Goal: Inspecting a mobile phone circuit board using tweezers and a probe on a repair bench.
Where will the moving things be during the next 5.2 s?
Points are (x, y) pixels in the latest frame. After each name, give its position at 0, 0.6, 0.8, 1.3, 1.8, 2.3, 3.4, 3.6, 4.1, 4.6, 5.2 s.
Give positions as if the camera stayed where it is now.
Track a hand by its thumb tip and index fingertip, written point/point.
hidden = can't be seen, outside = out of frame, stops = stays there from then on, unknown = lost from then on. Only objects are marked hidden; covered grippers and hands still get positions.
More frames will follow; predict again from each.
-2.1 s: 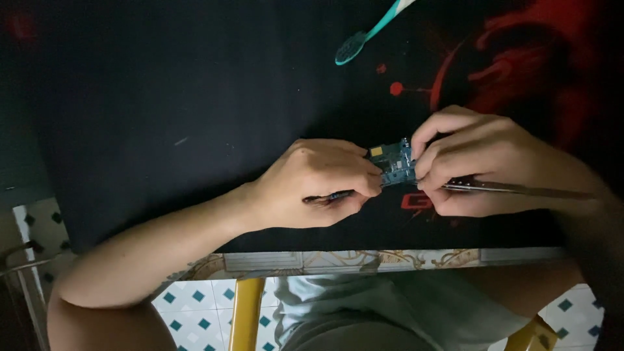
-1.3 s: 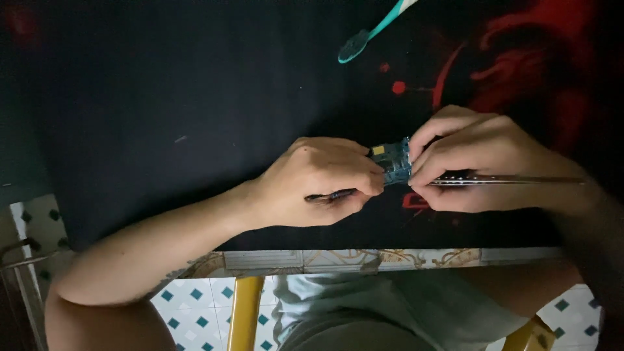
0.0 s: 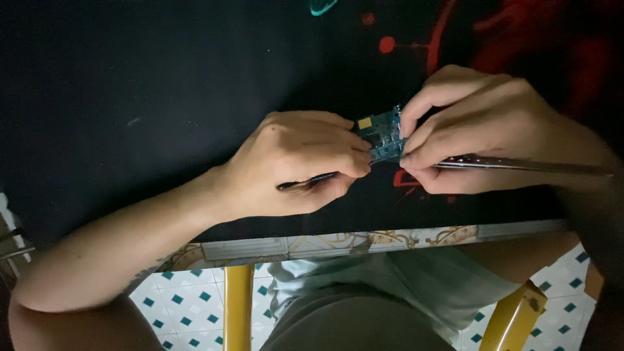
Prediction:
silver tweezers: (505, 164) (506, 163) (512, 161) (509, 158) (504, 163) (505, 168) (510, 152) stops
black tweezer-like probe: (314, 179) (314, 179) (314, 180) (315, 180) (314, 180) (314, 179) (312, 184) (311, 184) (309, 177) (306, 192) (303, 207)
left hand: (363, 175)/(363, 175) (364, 171)/(364, 176) (363, 170)/(362, 176) (364, 173)/(364, 175) (363, 172)/(362, 176) (363, 173)/(363, 175) (373, 173)/(377, 176) (371, 177)/(379, 175) (365, 175)/(378, 174) (366, 179)/(381, 180) (365, 184)/(374, 185)
right hand: (399, 165)/(421, 171) (402, 167)/(419, 171) (405, 162)/(423, 166) (402, 165)/(417, 168) (398, 165)/(407, 167) (399, 163)/(425, 169) (410, 167)/(418, 166) stops

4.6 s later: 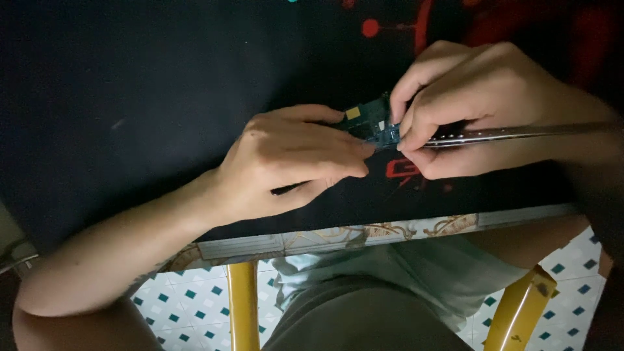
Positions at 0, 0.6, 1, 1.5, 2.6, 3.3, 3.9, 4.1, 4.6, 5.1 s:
silver tweezers: (505, 134) (504, 135) (506, 136) (502, 135) (495, 149) (498, 144) (507, 140) (508, 141) (506, 143) (502, 141)
black tweezer-like probe: (289, 188) (286, 204) (281, 205) (290, 197) (294, 181) (295, 181) (295, 183) (296, 181) (295, 180) (293, 177)
left hand: (350, 171)/(367, 171) (349, 177)/(360, 178) (342, 180)/(356, 185) (346, 181)/(353, 184) (346, 171)/(350, 173) (344, 172)/(348, 175) (344, 176)/(348, 174) (347, 173)/(349, 176) (352, 177)/(366, 164) (354, 171)/(359, 167)
right hand: (400, 150)/(409, 151) (402, 153)/(409, 152) (403, 160)/(408, 164) (403, 160)/(412, 162) (390, 157)/(398, 162) (396, 164)/(406, 165) (403, 154)/(417, 163) (405, 160)/(421, 169) (394, 156)/(400, 162) (393, 159)/(398, 157)

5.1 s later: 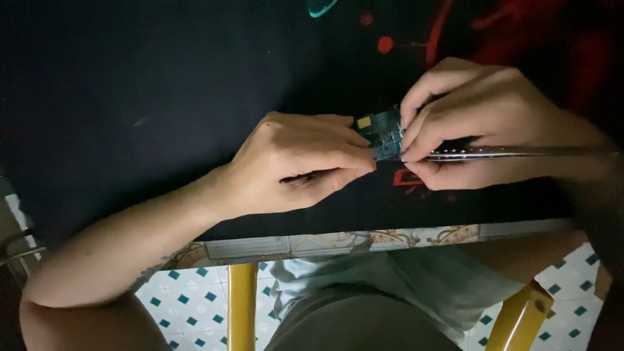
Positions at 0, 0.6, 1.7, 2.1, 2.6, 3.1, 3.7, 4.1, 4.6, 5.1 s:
right hand: (402, 165)/(407, 163) (402, 162)/(409, 167) (404, 170)/(409, 174) (404, 161)/(422, 173) (400, 156)/(414, 168) (400, 155)/(417, 168) (408, 158)/(434, 174) (408, 161)/(419, 171) (402, 154)/(411, 168) (400, 154)/(409, 167)

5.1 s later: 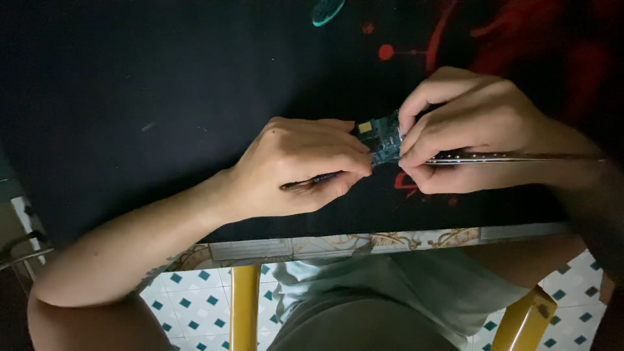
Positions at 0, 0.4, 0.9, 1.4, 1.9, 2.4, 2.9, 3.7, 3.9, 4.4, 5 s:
blue phone circuit board: (377, 139) (378, 139) (378, 139) (378, 140) (377, 139) (377, 139) (378, 140) (347, 170) (346, 174) (361, 166) (360, 129)
silver tweezers: (500, 157) (500, 158) (500, 163) (511, 150) (498, 159) (498, 162) (498, 173) (445, 156) (417, 170) (447, 199) (354, 107)
black tweezer-like probe: (315, 179) (316, 180) (315, 180) (315, 177) (314, 171) (314, 171) (315, 175) (273, 180) (266, 189) (280, 202) (266, 140)
left hand: (363, 171)/(366, 178) (364, 175)/(367, 176) (363, 171)/(366, 176) (362, 175)/(365, 175) (364, 170)/(365, 172) (361, 171)/(365, 171) (362, 169)/(365, 173) (320, 162)/(345, 151) (315, 167)/(333, 153) (332, 176)/(340, 154) (310, 130)/(301, 96)
right hand: (400, 157)/(408, 170) (401, 161)/(411, 174) (402, 161)/(417, 175) (410, 167)/(419, 166) (401, 160)/(408, 173) (400, 158)/(408, 166) (397, 163)/(423, 174) (387, 175)/(377, 141) (370, 183)/(369, 160) (384, 202)/(405, 176) (359, 186)/(331, 62)

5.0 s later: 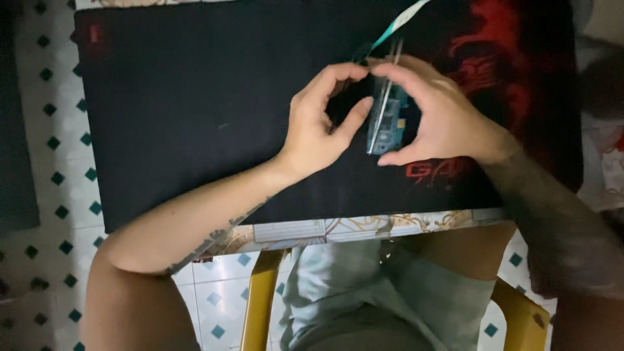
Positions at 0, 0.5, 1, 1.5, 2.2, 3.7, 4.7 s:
blue phone circuit board: (388, 112) (520, 122) (483, 134) (482, 131) (485, 145) (457, 139) (429, 148)
silver tweezers: (384, 98) (495, 81) (447, 97) (460, 107) (475, 117) (436, 163) (459, 159)
black tweezer-like probe: (336, 105) (348, 127) (384, 98) (387, 102) hidden hidden (376, 100)
left hand: (366, 97)/(364, 75) (383, 122)/(382, 92) (408, 152)/(418, 132) (408, 143)/(428, 137) (398, 151)/(416, 133) (408, 152)/(411, 154) (372, 124)/(400, 115)
right hand: (384, 161)/(374, 66) (606, 154)/(492, 52) (577, 161)/(447, 74) (571, 152)/(450, 79) (566, 161)/(475, 96) (511, 136)/(463, 111) (415, 168)/(420, 122)

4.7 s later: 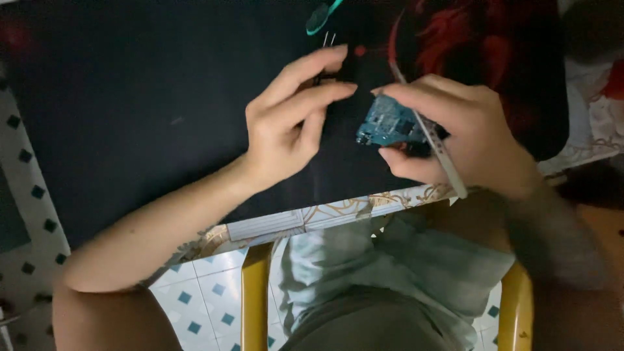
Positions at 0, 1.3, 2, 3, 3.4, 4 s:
blue phone circuit board: (394, 123) (358, 101) (374, 78) (367, 96) stops
silver tweezers: (429, 132) (388, 99) (393, 67) (417, 100) (420, 98) (427, 92)
black tweezer-like probe: (325, 76) (299, 96) (298, 120) (306, 121) (307, 119) (317, 117)
left hand: (322, 105)/(356, 90) (345, 91)/(347, 82) (349, 109)/(352, 107) (352, 119)/(354, 112) stops
right hand: (383, 146)/(382, 94) (349, 88)/(365, 84) (405, 34)/(374, 85) (374, 128)/(382, 115) (376, 128)/(382, 114) (376, 128)/(388, 115)

